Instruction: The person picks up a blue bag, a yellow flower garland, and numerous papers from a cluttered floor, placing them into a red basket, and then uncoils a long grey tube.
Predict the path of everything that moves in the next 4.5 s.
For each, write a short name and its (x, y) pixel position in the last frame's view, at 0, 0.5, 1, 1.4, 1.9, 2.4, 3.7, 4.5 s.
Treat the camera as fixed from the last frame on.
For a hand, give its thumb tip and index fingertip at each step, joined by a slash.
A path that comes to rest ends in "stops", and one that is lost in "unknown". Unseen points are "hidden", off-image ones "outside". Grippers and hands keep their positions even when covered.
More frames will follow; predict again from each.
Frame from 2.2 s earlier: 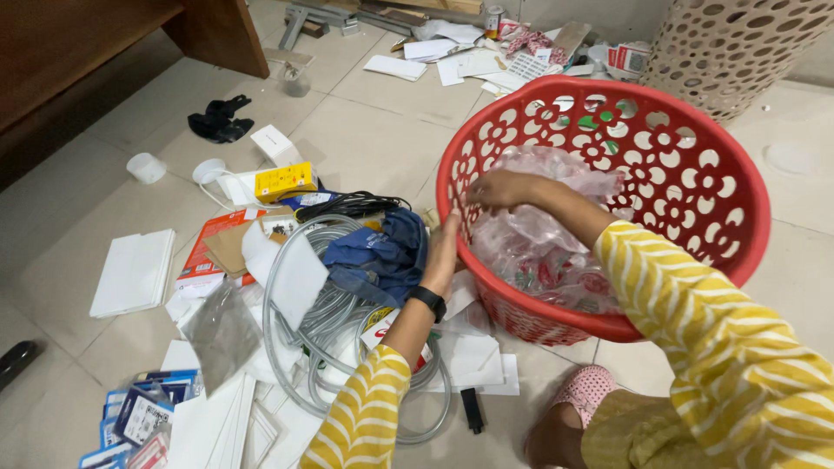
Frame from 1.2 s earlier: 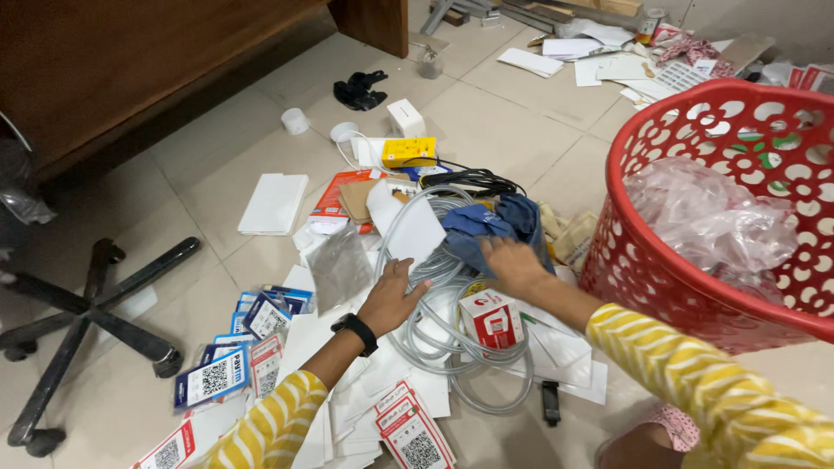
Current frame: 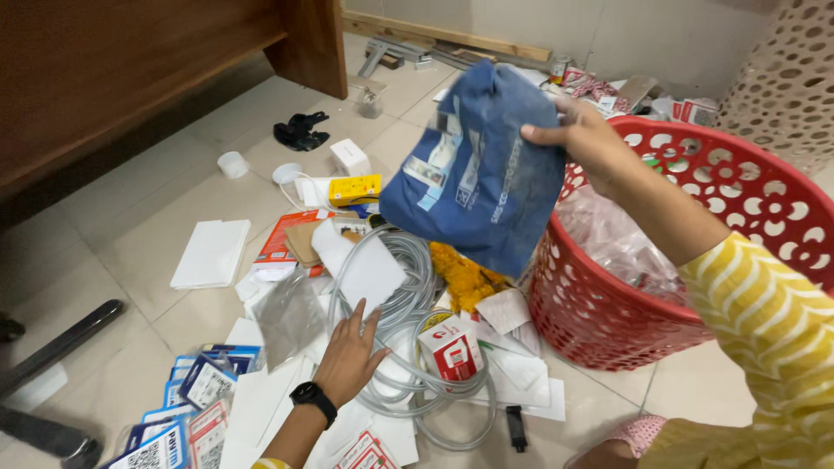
blue bag: (480, 167) (811, 71) (655, 249) (655, 249) (655, 249) (655, 249) hidden hidden
red and white small box: (451, 352) (451, 352) (451, 352) (468, 349) (461, 354) (463, 353) (539, 177) (661, 250)
left hand: (387, 348)/(375, 307) (607, 271)/(592, 224) (586, 294)/(586, 250) (474, 384)/(452, 326) (454, 366)/(439, 335) (470, 361)/(433, 337) (473, 286)/(449, 259) (447, 403)/(441, 347)
right hand: (525, 133)/(522, 113) (758, 22)/outside (565, 228)/(574, 185) (531, 277)/(519, 220) (532, 257)/(534, 221) (529, 254)/(527, 222) (541, 223)/(537, 160) (558, 273)/(558, 211)

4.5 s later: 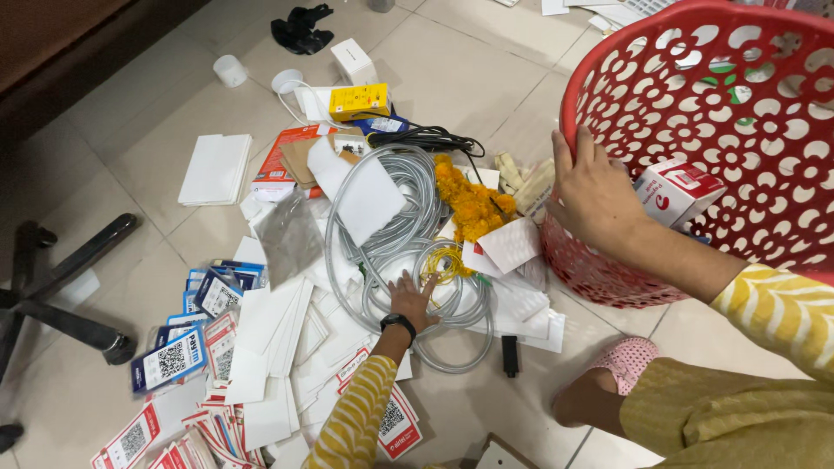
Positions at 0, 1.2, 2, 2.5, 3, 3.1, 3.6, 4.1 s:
white foam sheet: (357, 190) (359, 192) (517, 68) (605, 143) (671, 199) stops
small folded white paper: (509, 244) (509, 244) (509, 244) (506, 246) (487, 193) (502, 170) (610, 96) (594, 143)
left hand: (436, 326)/(433, 273) (385, 247)/(376, 223) (455, 229)/(442, 186) (499, 267)/(494, 257) (464, 212)/(467, 199) (474, 191)/(482, 173) (495, 219)/(500, 196) (461, 262)/(456, 250)
right hand: (554, 204)/(563, 129) (556, 202)/(565, 141) (552, 104)/(508, 72) (586, 149)/(600, 130) (534, 219)/(566, 114) (529, 223)/(548, 115) (620, 128)/(642, 61) (589, 171)/(596, 132)

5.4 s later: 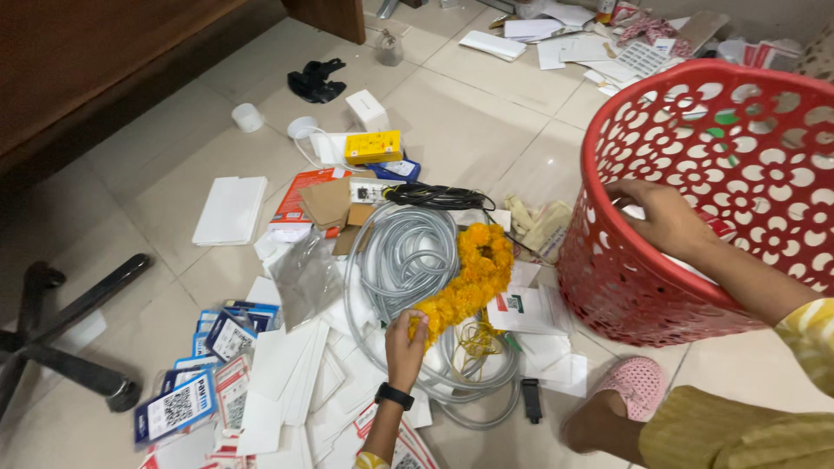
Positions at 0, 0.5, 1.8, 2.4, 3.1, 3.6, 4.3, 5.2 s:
yellow flower garland: (469, 280) (443, 336) (469, 243) (444, 360) (487, 285) (426, 347) (451, 327) (428, 356)
left hand: (424, 318)/(421, 317) (421, 335)/(423, 331) (401, 318)/(401, 314) (440, 341)/(426, 317) (455, 361)/(453, 340) (335, 336)/(340, 296) (385, 343)/(429, 332) (403, 337)/(399, 317)
right hand: (617, 217)/(605, 190) (485, 359)/(454, 274) (516, 151)/(502, 157) (452, 339)/(415, 259) (516, 179)/(514, 173) (452, 339)/(459, 347) (442, 274)/(434, 260) (449, 330)/(447, 326)

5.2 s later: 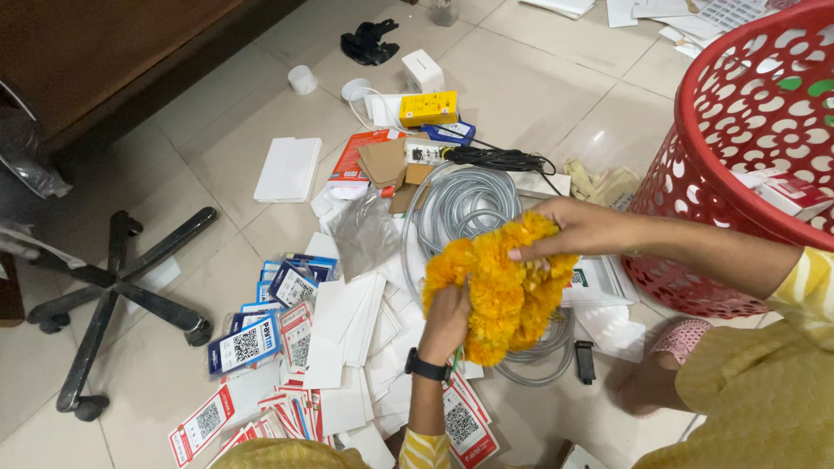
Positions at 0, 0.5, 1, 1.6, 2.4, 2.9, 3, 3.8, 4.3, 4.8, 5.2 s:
yellow flower garland: (499, 287) (451, 284) (509, 303) (432, 291) (489, 300) (560, 110) (652, 55) (827, 153) stops
folded white paper sheet: hidden hidden hidden hidden hidden hidden hidden (529, 234) (529, 234) (533, 231) (487, 239)
left hand: (469, 274)/(458, 262) (359, 282)/(400, 234) (485, 274)/(519, 276) (360, 304)/(414, 238) (449, 287)/(502, 291) (467, 241)/(486, 228) (493, 236)/(505, 222) (525, 279)/(508, 258) (568, 304)/(557, 257) (542, 295)/(525, 247) (466, 258)/(437, 251)
right hand: (521, 262)/(515, 261) (542, 333)/(539, 325) (537, 262)/(508, 239) (525, 299)/(513, 290) (498, 263)/(492, 267) (593, 131)/(595, 95) (697, 67)/(739, 8) (641, 185)/(672, 111) (601, 238)/(590, 181) (619, 240)/(615, 181) (620, 257)/(599, 194)

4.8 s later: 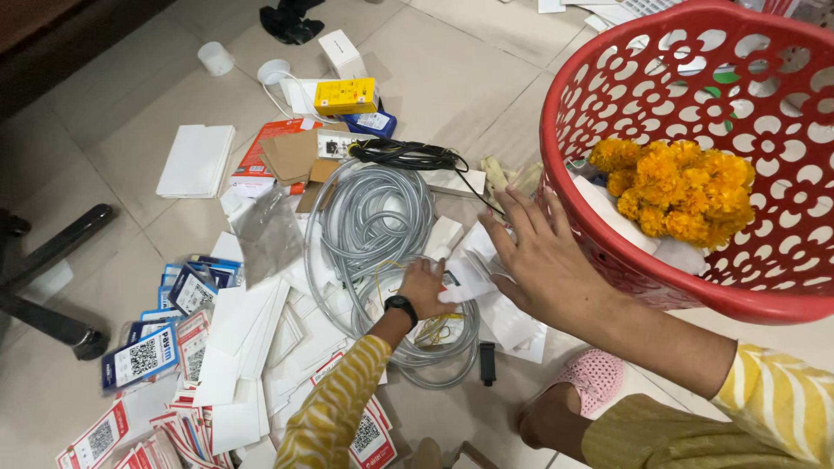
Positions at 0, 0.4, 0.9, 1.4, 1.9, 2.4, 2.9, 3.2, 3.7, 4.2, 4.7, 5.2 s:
folded white paper sheet: (440, 245) (379, 260) (399, 227) (599, 152) (596, 213) stops
white paper with red and green logo: (467, 276) (467, 276) (467, 276) (467, 276) (451, 273) (444, 253) (467, 200) (567, 80) (639, 182) stops
thin yellow wire: (437, 326) (437, 326) (437, 326) (437, 326) (437, 326) (437, 326) (437, 326) (437, 326) (436, 310) (426, 319) (411, 264) (518, 133)
left hand: (455, 308)/(440, 258) (364, 278)/(342, 265) (362, 244)/(415, 239) (432, 253)/(436, 241) (431, 306)/(431, 277) (410, 272)/(408, 268) (401, 257)/(417, 239) (427, 280)/(425, 257) (435, 344)/(440, 318) (415, 337)/(413, 334) (382, 284)/(392, 286) (416, 295)/(410, 256)
right hand: (495, 275)/(489, 212) (492, 297)/(471, 227) (436, 277)/(358, 237) (538, 181)/(628, 55) (528, 205)/(561, 152) (518, 210)/(549, 135) (472, 233)/(393, 210) (545, 118)/(500, 43) (532, 196)/(556, 110) (530, 197)/(545, 118) (449, 294)/(424, 166) (526, 131)/(509, 121)

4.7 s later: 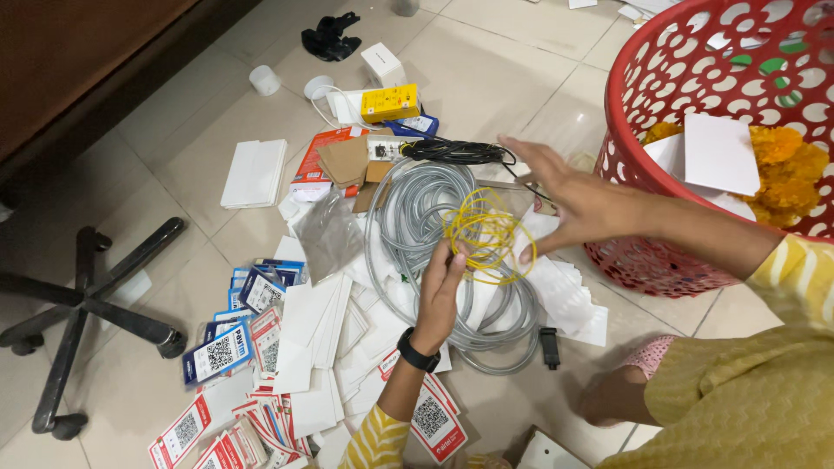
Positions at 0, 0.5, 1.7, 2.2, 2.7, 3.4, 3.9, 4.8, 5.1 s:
thin yellow wire: (486, 236) (595, 96) (674, 139) (674, 139) (674, 139) (674, 139) (674, 139) hidden hidden
small black plastic piece: (549, 348) (549, 348) (537, 329) (537, 233) (629, 82) (628, 112) (627, 127) hidden hidden
coiled black cable: (455, 152) (455, 152) (455, 152) (455, 152) (455, 152) (448, 149) (449, 164) (460, 232) (446, 214)
left hand: (460, 255)/(467, 258) (490, 266)/(481, 230) (519, 342)/(533, 318) (509, 264)/(520, 230) (495, 255)/(499, 215) (449, 167)/(453, 139) (453, 184)/(453, 175) (455, 294)/(462, 280) (421, 269)/(419, 247)
right hand: (532, 257)/(501, 138) (606, 91)/(591, 82) (591, 148)/(613, 85) (538, 255)/(507, 183) (637, 99)/(634, 62) (604, 164)/(621, 162) (604, 169)/(624, 164) (612, 160)/(637, 151) (609, 161)/(638, 140)

